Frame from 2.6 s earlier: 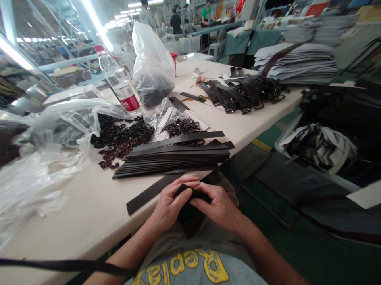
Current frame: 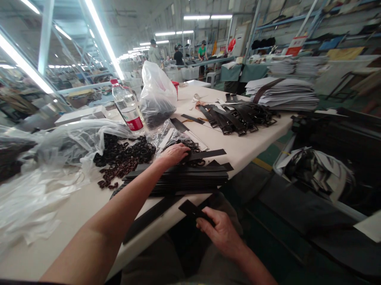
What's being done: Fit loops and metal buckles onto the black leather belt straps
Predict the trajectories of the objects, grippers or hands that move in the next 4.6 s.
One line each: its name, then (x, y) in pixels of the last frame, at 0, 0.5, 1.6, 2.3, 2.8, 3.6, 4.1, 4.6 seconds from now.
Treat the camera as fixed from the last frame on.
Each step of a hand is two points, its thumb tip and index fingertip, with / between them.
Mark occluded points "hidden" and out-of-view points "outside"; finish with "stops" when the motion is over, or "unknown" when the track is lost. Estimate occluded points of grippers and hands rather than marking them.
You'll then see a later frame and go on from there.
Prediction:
black leather belt strap: (198, 214) (199, 214) (194, 200) (200, 209) (196, 192) (186, 194) stops
metal buckle: hidden hidden (168, 176) (172, 180) (171, 182) (172, 179) (175, 183) (178, 185)
left hand: (187, 154)/(190, 152) (182, 154)/(183, 153) (168, 177)/(167, 171) (171, 180)/(171, 173) (170, 179)/(172, 175) (171, 182)/(170, 178) (176, 187)/(175, 180) (178, 188)/(176, 182)
right hand: (198, 219)/(199, 227) (198, 218)/(200, 227) (195, 199)/(193, 208) (199, 187)/(194, 192) (194, 188)/(195, 199) (185, 197)/(188, 206) (184, 200)/(188, 211) (181, 197)/(186, 208)

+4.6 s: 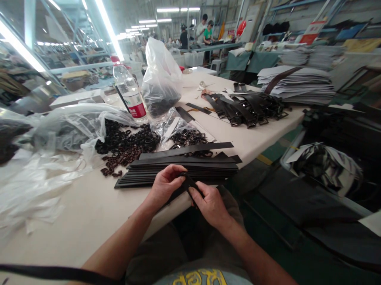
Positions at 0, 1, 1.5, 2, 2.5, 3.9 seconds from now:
black leather belt strap: (192, 186) (194, 190) (197, 189) (196, 191) (198, 193) (193, 187)
metal buckle: (186, 176) (192, 180) (194, 179) (193, 179) (195, 180) (189, 176)
left hand: (187, 179)/(184, 172) (190, 182)/(189, 177) (189, 181)/(193, 175) (190, 184)/(191, 176) (193, 186)/(193, 178) (189, 178)/(190, 173)
right hand: (190, 188)/(194, 199) (193, 186)/(196, 199) (197, 186)/(199, 198) (196, 185)/(197, 200) (198, 185)/(196, 202) (194, 185)/(201, 200)

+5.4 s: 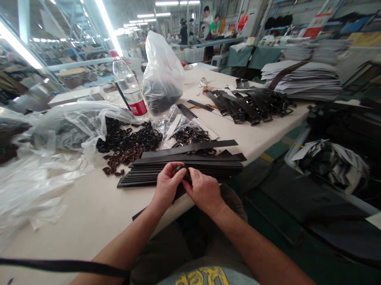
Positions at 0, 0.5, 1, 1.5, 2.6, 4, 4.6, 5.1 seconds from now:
black leather belt strap: (186, 178) (187, 175) (186, 175) (192, 175) (201, 183) (199, 180) (202, 183) (202, 184)
metal buckle: (182, 169) (187, 168) (187, 169) (194, 171) (190, 172) (195, 171) (198, 174) (198, 174)
left hand: (187, 170)/(183, 166) (186, 169)/(185, 162) (185, 166)/(186, 164) (192, 178)/(195, 166) (191, 171)/(189, 172) (194, 177)/(195, 172) (199, 182)/(197, 175) (199, 181)/(198, 175)
right hand: (183, 177)/(188, 172) (189, 175)/(193, 177) (190, 175)/(192, 180) (195, 177)/(197, 180) (199, 187)/(205, 195) (194, 186)/(195, 188) (194, 191)/(198, 194) (195, 190)/(199, 195)

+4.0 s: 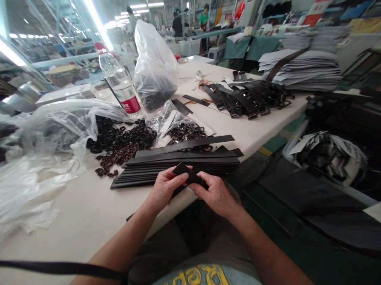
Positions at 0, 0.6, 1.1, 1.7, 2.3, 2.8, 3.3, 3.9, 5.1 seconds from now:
left hand: (188, 176)/(190, 170) (193, 180)/(193, 173) (194, 180)/(193, 173) (195, 180)/(193, 174) (194, 181)/(193, 174) (194, 180)/(193, 173) (193, 180)/(192, 174) (190, 175)/(188, 173) (190, 177)/(189, 172)
right hand: (189, 184)/(190, 186) (190, 189)/(193, 192) (190, 189)/(195, 193) stops

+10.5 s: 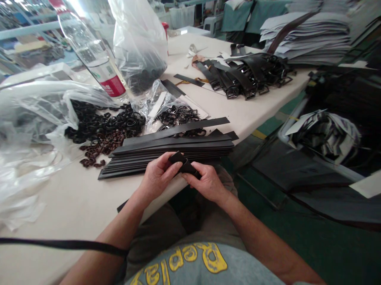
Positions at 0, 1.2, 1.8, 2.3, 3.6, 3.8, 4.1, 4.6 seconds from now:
metal buckle: (186, 161) (186, 163) (187, 162) (187, 163) (190, 170) stops

